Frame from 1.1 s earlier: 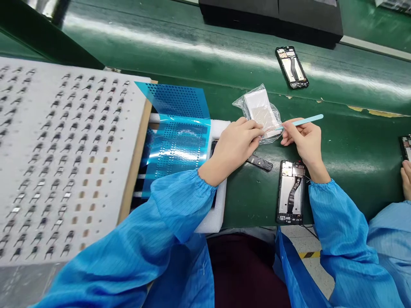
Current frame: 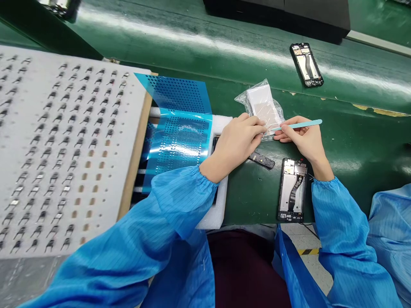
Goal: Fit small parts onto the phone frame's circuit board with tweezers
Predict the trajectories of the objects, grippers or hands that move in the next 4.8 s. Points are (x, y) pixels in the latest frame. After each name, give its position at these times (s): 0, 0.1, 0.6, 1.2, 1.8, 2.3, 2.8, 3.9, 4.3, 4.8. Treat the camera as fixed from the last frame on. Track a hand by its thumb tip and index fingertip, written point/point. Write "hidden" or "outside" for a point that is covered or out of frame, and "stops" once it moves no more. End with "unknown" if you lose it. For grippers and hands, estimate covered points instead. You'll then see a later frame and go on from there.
light blue tweezers: (300, 125) (299, 125) (298, 125) (334, 169) (330, 176) (331, 177) (331, 178) (327, 182) (323, 187) (322, 189)
tiny white adhesive part: hidden hidden (271, 132) (302, 157) (302, 164) hidden hidden hidden hidden hidden
left hand: (260, 133)/(266, 133) (261, 134)/(266, 133) (261, 134)/(266, 135) (264, 128)/(265, 133) (287, 164)/(293, 164) (287, 165)/(295, 163) stops
right hand: (278, 126)/(281, 127) (278, 125)/(280, 128) (277, 126)/(280, 128) (318, 157)/(317, 160) (313, 166)/(311, 168) (314, 165)/(312, 169) (315, 166)/(311, 170) (309, 172)/(307, 173) (310, 175)/(304, 177) (309, 176)/(305, 177)

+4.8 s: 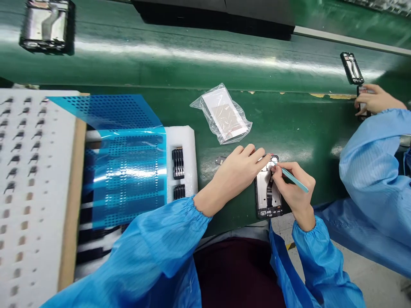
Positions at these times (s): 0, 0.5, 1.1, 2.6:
light blue tweezers: (292, 178) (289, 174) (293, 173) (306, 195)
right hand: (279, 168)/(275, 170) (278, 167)/(273, 170) (279, 165)/(276, 169) (292, 185)/(291, 172)

